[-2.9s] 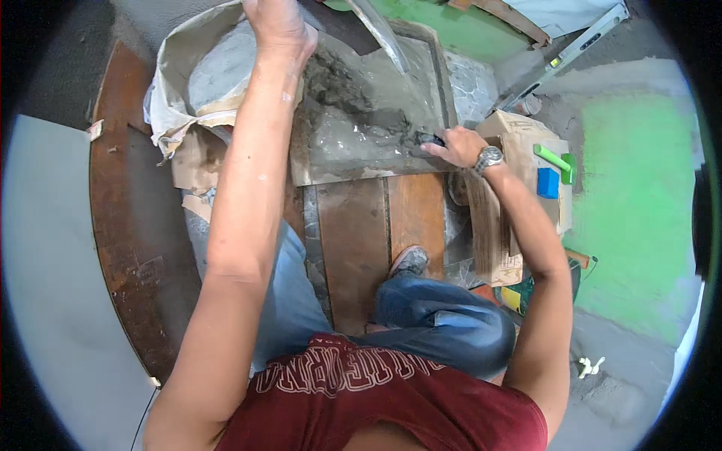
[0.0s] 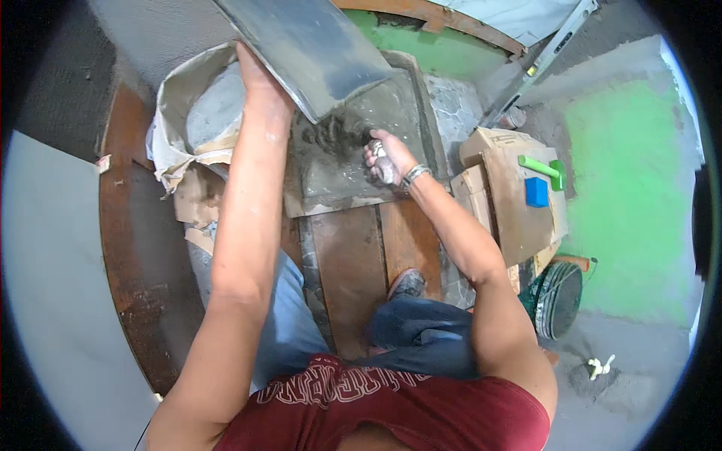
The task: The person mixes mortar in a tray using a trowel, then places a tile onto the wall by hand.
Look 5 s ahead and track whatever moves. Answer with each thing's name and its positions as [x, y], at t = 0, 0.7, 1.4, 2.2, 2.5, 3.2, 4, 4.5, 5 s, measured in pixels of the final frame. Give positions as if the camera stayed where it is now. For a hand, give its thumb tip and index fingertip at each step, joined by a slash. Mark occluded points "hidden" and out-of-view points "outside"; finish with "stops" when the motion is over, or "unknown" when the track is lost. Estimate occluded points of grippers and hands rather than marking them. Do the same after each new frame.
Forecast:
rectangular steel plastering float: [302, 47] [288, 43] [206, 36] [247, 33] [234, 35] [236, 36] [224, 39] [246, 37] [252, 34]
black-handled mixing trowel: [376, 147] [374, 130] [389, 124] [417, 131] [397, 131] [398, 98] [411, 89] [385, 104] [410, 105]
left hand: [247, 19]/[279, 7] [240, 30]/[267, 18] [168, 58]/[216, 16] [205, 34]/[241, 7] [191, 45]/[225, 15] [190, 40]/[219, 16] [190, 44]/[217, 20] [213, 32]/[237, 15] [204, 30]/[235, 12]
right hand: [371, 136]/[369, 149] [377, 151]/[381, 152] [411, 135]/[412, 135] [414, 142]/[419, 143] [407, 146]/[415, 141] [424, 99]/[425, 100] [431, 97]/[428, 86] [404, 112]/[406, 103] [417, 112]/[426, 109]

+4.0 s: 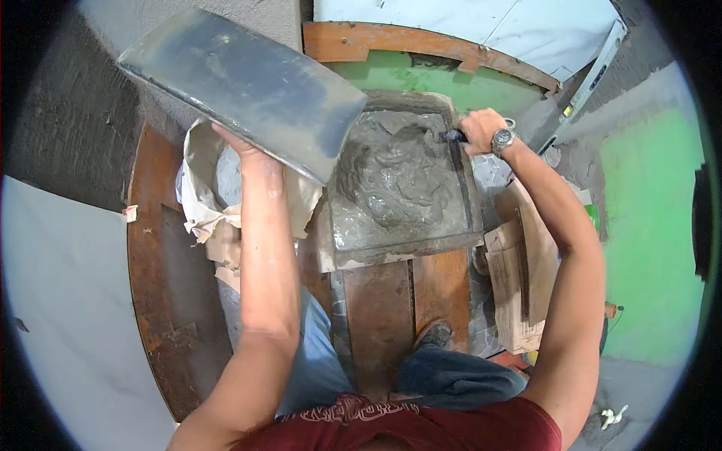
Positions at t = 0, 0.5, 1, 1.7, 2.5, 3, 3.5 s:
rectangular steel plastering float: [248, 90] [271, 92] [276, 90] [293, 92] [285, 102] [290, 94] [298, 95]
black-handled mixing trowel: [447, 136] [421, 151] [446, 150] [447, 178] [408, 175] [397, 174] [402, 177]
left hand: [212, 95]/[239, 68] [235, 87]/[260, 65] [223, 87]/[257, 62] [230, 82]/[263, 59] [217, 90]/[249, 62] [223, 82]/[255, 56] [230, 84]/[266, 56]
right hand: [468, 146]/[464, 133] [440, 159]/[442, 150] [453, 159]/[462, 154] [451, 185]/[461, 186] [412, 173]/[431, 183] [400, 180]/[416, 192] [399, 181]/[419, 181]

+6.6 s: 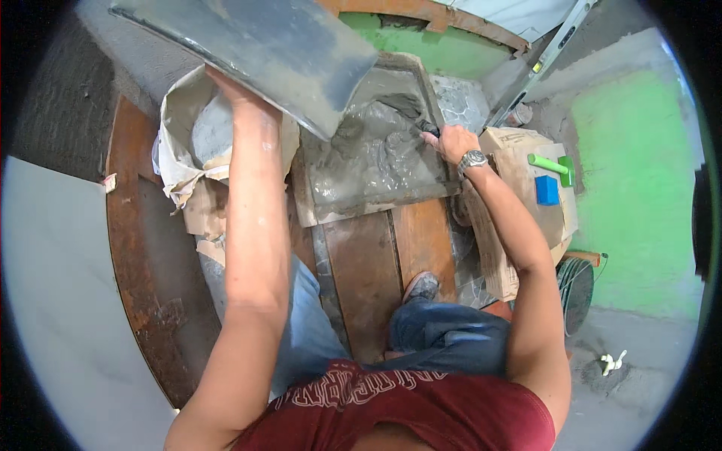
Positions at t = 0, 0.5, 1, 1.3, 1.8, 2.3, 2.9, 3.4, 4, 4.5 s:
rectangular steel plastering float: [265, 47] [252, 39] [246, 39] [259, 47] [319, 54] [312, 51] [299, 60] [312, 66] [325, 64] [313, 56]
black-handled mixing trowel: [422, 126] [433, 114] [423, 114] [409, 145] [417, 171] [390, 142] [412, 148] [435, 158] [399, 140] [401, 139]
left hand: [216, 38]/[249, 12] [208, 48]/[243, 17] [219, 37]/[257, 12] [232, 40]/[271, 19] [206, 42]/[263, 4] [210, 46]/[261, 11] [219, 44]/[258, 18] [225, 41]/[259, 23] [234, 24]/[278, 3] [229, 38]/[269, 13]
right hand: [427, 138]/[447, 138] [428, 124]/[441, 124] [431, 131]/[437, 130] [419, 153]/[429, 150] [411, 170]/[420, 182] [398, 149]/[409, 150] [417, 160]/[430, 153] [430, 170]/[444, 177] [400, 147]/[408, 157] [412, 155]/[428, 151]

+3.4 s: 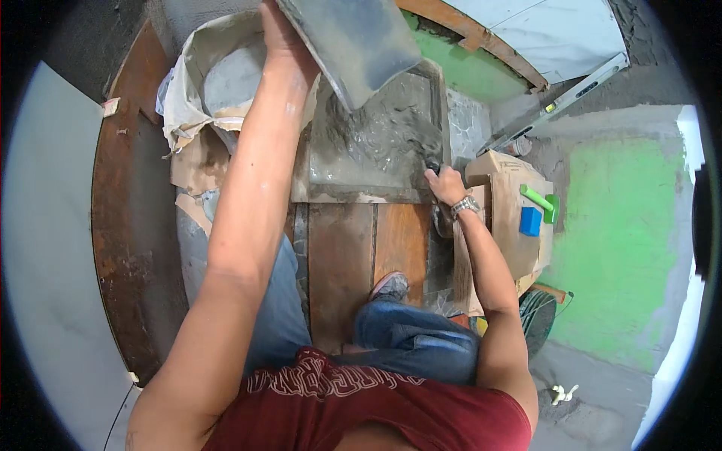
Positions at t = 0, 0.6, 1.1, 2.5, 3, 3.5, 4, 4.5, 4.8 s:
rectangular steel plastering float: [350, 39] [366, 41] [354, 29] outside [334, 5] [338, 15] [339, 9] [332, 6] [343, 23]
black-handled mixing trowel: [430, 161] [402, 135] [403, 135] [417, 137] [427, 112] [419, 128] [417, 159] [412, 131] [399, 154]
left hand: outside outside outside outside outside outside outside outside [343, 17]/[366, 22]
right hand: [423, 172]/[434, 181] [401, 142]/[406, 153] [409, 153]/[425, 153] [415, 155]/[421, 156] [426, 130]/[428, 128] [426, 143]/[428, 141] [410, 165]/[420, 170] [407, 143]/[417, 153] [402, 162]/[412, 160]

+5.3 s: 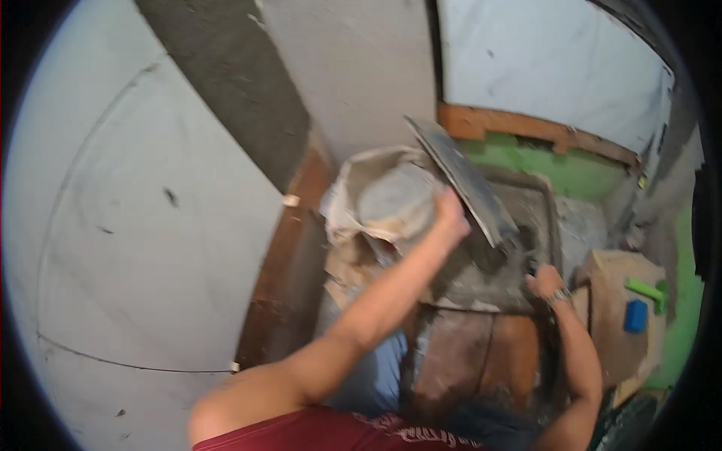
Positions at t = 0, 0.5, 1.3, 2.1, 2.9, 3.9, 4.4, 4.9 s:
rectangular steel plastering float: [463, 183] [472, 186] [461, 186] [470, 184] [444, 161] [431, 165] [437, 157] [446, 178]
black-handled mixing trowel: [530, 262] [520, 239] [550, 245] [512, 278] [517, 260] [510, 267] [534, 250] hidden
left hand: [454, 176]/[469, 173] [464, 175]/[464, 173] [454, 178]/[472, 168] [474, 187]/[471, 180] [437, 163]/[451, 156] [421, 158]/[430, 151] [427, 147]/[437, 145] [449, 181]/[443, 175]
right hand: [531, 277]/[543, 272] [518, 272]/[533, 265] [556, 248]/[544, 268] [508, 290]/[515, 298] [511, 276]/[520, 279] [510, 269]/[514, 286] [532, 270]/[545, 269] [466, 214]/[472, 208]

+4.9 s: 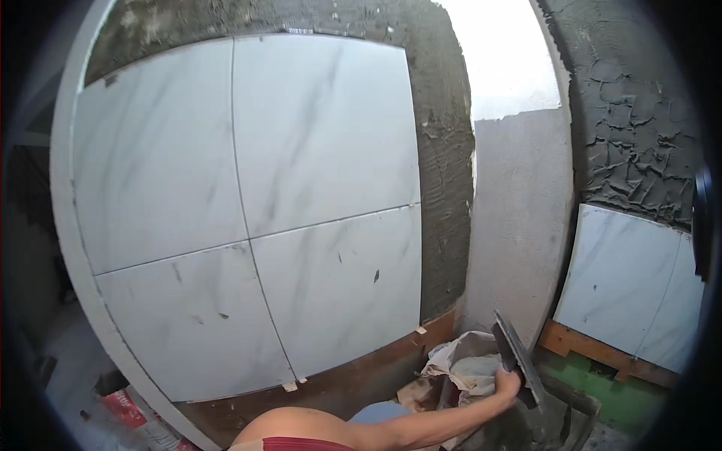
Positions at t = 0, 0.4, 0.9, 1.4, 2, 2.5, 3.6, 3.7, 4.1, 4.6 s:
rectangular steel plastering float: [518, 361] [544, 364] [527, 348] [519, 371] [529, 377] [553, 374] hidden [626, 427] [607, 422] [608, 422]
black-handled mixing trowel: hidden hidden hidden outside outside [532, 442] outside outside outside outside
left hand: [518, 363]/[517, 358] [538, 363]/[534, 361] [527, 351]/[545, 347] [518, 360]/[534, 357] [522, 369]/[532, 364] [556, 369]/[559, 363] unknown
right hand: [517, 392]/[525, 391] [534, 405]/[541, 406] outside outside outside outside outside outside outside outside

